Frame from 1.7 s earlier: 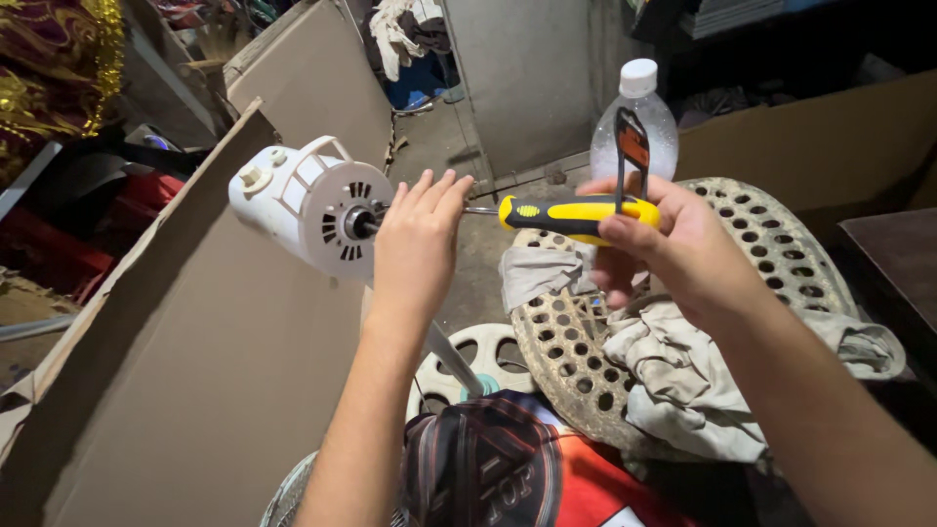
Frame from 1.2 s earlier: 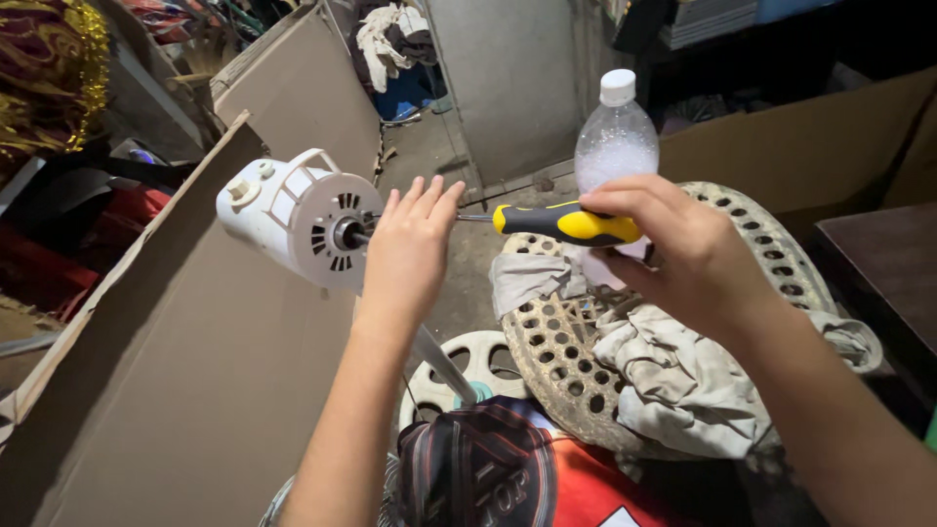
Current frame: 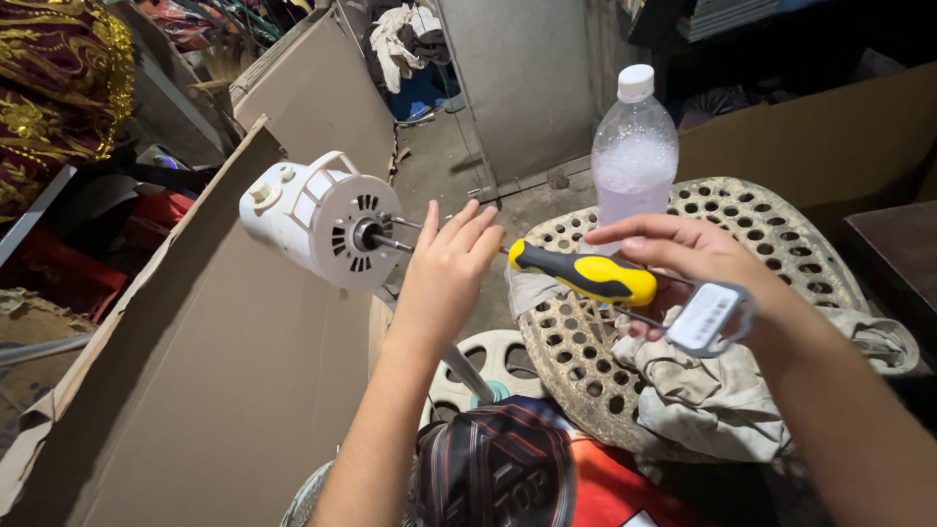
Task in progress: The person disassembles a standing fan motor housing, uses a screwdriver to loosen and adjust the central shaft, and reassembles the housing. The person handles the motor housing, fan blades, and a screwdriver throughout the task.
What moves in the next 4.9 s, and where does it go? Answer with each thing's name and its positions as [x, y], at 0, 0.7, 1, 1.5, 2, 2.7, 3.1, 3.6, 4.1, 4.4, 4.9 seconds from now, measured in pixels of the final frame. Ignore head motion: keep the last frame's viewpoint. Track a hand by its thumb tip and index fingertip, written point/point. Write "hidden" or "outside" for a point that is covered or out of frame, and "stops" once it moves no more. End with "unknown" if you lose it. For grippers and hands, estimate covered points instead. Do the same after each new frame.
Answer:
yellow and black screwdriver: [550, 263] [552, 248] [542, 244] [547, 244] [551, 242] [545, 236] [538, 239] [553, 230] [542, 227] [534, 253] [543, 247]
left hand: [485, 254]/[500, 218] [483, 249]/[510, 205] [477, 248]/[502, 209] [476, 248]/[493, 214] [474, 244]/[491, 210] [484, 243]/[500, 213] [473, 243]/[500, 202] [479, 241]/[491, 218] [474, 234]/[487, 207] [467, 270]/[459, 242] [383, 235]/[415, 214]
right hand: [627, 262]/[593, 237] [611, 261]/[597, 218] [598, 304]/[597, 203] [622, 245]/[623, 266] [619, 246]/[620, 256] [631, 237]/[634, 193] [636, 291]/[633, 235] [657, 229]/[690, 186] [588, 267]/[584, 215] [575, 265]/[590, 273] [592, 300]/[589, 269]

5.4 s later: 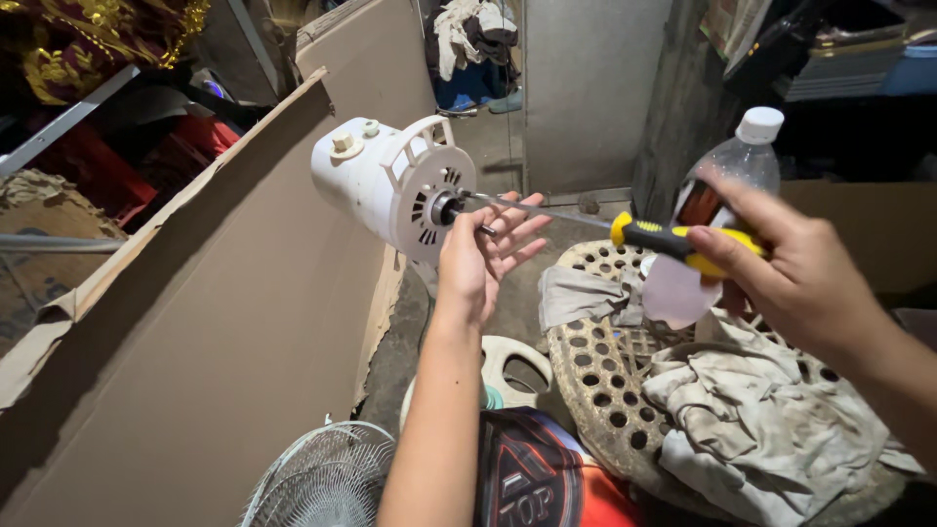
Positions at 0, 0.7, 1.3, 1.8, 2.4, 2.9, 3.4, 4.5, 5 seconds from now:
yellow and black screwdriver: [644, 236] [645, 248] [634, 269] [628, 266] [636, 250] [615, 273] [638, 249] [623, 272] [629, 258]
left hand: [478, 212]/[515, 196] [482, 209]/[514, 196] [474, 206]/[500, 195] [473, 209]/[498, 197] [475, 205]/[503, 189] [469, 210]/[493, 199] [478, 206]/[508, 189] [530, 225]/[533, 204] [526, 210]/[529, 216]
right hand: [713, 245]/[706, 198] [680, 277]/[710, 246] [674, 325]/[683, 270] [684, 295]/[685, 276] [705, 262]/[693, 251] [677, 314]/[662, 283] [739, 233]/[734, 226] [714, 246]/[673, 283] [718, 286]/[703, 291]

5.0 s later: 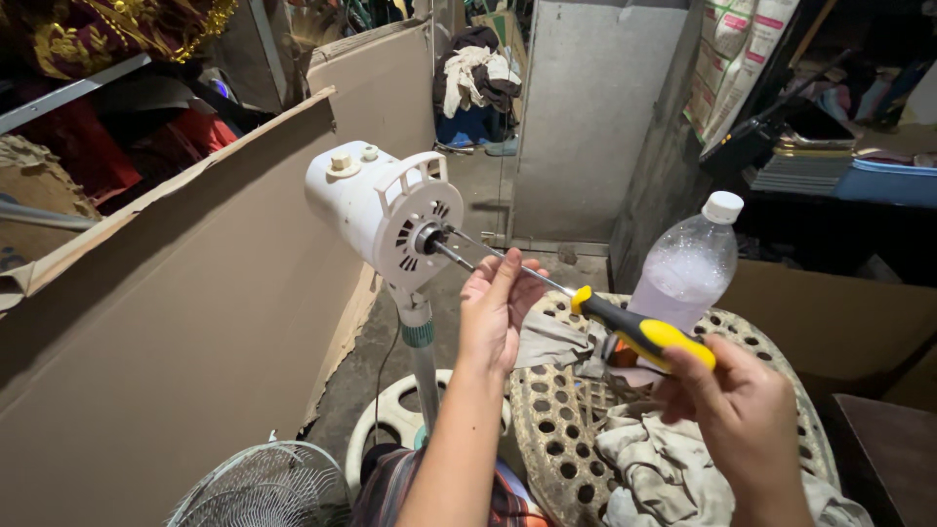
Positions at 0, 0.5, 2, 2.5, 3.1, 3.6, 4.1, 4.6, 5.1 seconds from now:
yellow and black screwdriver: [603, 312] [609, 305] [613, 305] [607, 316] [593, 320] [602, 313] [612, 297] [603, 314] [579, 323]
left hand: [512, 253]/[514, 259] [533, 264]/[535, 259] [530, 255]/[534, 251] [528, 266]/[535, 256] [515, 256]/[524, 259] [518, 261]/[524, 258] [526, 258]/[540, 243] [533, 268]/[543, 267] [444, 250]/[472, 233]
right hand: [682, 349]/[669, 353] [693, 382]/[706, 309] [727, 339]/[702, 292] [675, 346]/[676, 302] [643, 381]/[651, 346] [646, 411]/[693, 291] [671, 338]/[678, 326] [624, 371]/[643, 309] [589, 366]/[595, 318]

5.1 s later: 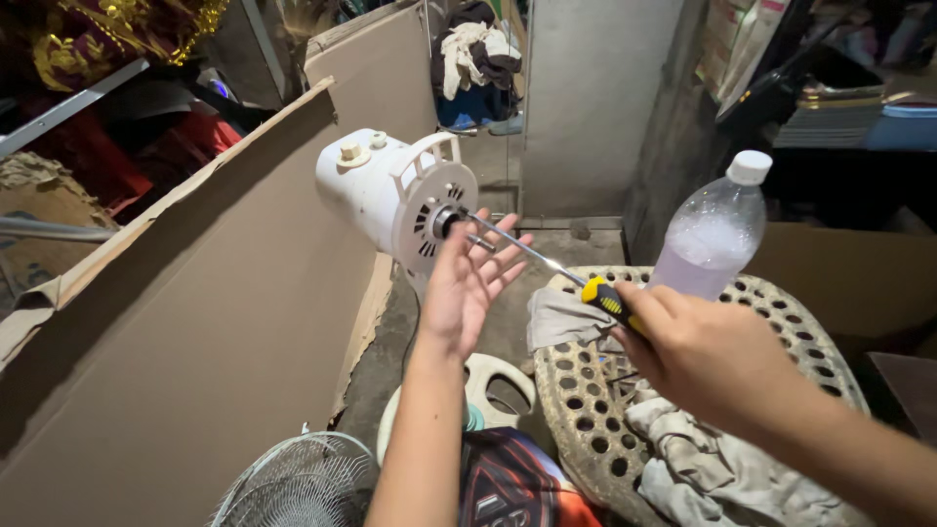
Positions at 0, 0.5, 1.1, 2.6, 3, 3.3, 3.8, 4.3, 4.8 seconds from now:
yellow and black screwdriver: [605, 297] [622, 294] [631, 279] [630, 288] [629, 298] [628, 293] [629, 299] [626, 294] [620, 284]
left hand: [458, 232]/[485, 213] [465, 221]/[496, 207] [481, 222]/[511, 213] [492, 230]/[522, 222] [493, 232]/[527, 222] [494, 236]/[529, 225] [496, 240]/[539, 230] [491, 225]/[514, 223] [491, 236]/[524, 212]
right hand: [618, 340]/[621, 290] [648, 296]/[633, 318] [689, 355]/[668, 263] [682, 335]/[665, 296] [680, 344]/[649, 317] [683, 345]/[654, 312] [682, 306]/[662, 352] [689, 379]/[696, 279] [656, 318]/[640, 285]

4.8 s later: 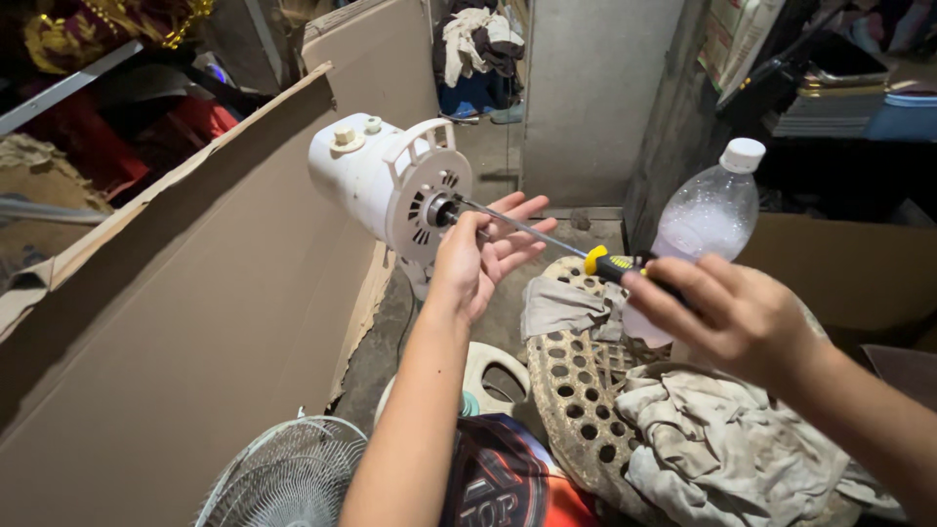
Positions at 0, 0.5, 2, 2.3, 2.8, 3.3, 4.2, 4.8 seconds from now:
yellow and black screwdriver: [612, 266] [606, 294] [614, 277] [610, 265] [622, 262] [615, 268] [678, 394] [783, 437]
left hand: [484, 219]/[519, 195] [483, 218]/[521, 196] [464, 230]/[477, 254] [403, 170]/[370, 131] [418, 173]/[413, 137] [419, 178]/[410, 137] [429, 238]/[403, 139] [566, 354]/[547, 312]
right hand: [648, 301]/[632, 267] [664, 286]/[621, 330] [640, 328]/[651, 241] [633, 311]/[644, 229] [636, 287]/[669, 270] [625, 293]/[650, 258] [697, 414]/[682, 421] [811, 461]/[817, 443]

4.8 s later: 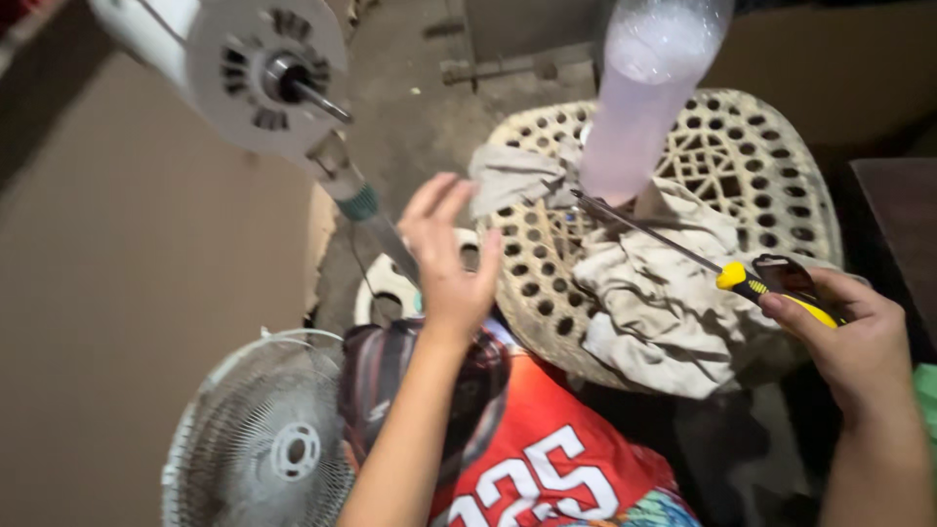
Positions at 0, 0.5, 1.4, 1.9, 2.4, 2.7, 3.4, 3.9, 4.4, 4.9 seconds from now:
yellow and black screwdriver: [745, 284] [792, 315] [585, 228] [511, 223] [491, 240] [451, 259] [496, 251] [517, 248] [497, 215] [488, 204]
small metal screw: hidden hidden hidden [127, 274] [117, 284] [81, 288] [262, 182] [315, 136] [278, 113] [289, 103]
left hand: [498, 234]/[467, 189] [670, 314]/[663, 288] [206, 254]/[199, 220] [113, 294]/[96, 272] [107, 298]/[99, 280] [66, 304]/[58, 289] [284, 169]/[279, 138] [308, 197]/[310, 164] [278, 139]/[303, 122] [282, 122]/[305, 109]
right hand: [771, 305]/[780, 285] [812, 335]/[822, 312] [611, 244]/[635, 207] [538, 242]/[549, 197] [521, 263]/[523, 205] [480, 274]/[469, 229] [517, 272]/[531, 225] [536, 266]/[557, 228] [525, 240]/[550, 192] [511, 228]/[541, 174]

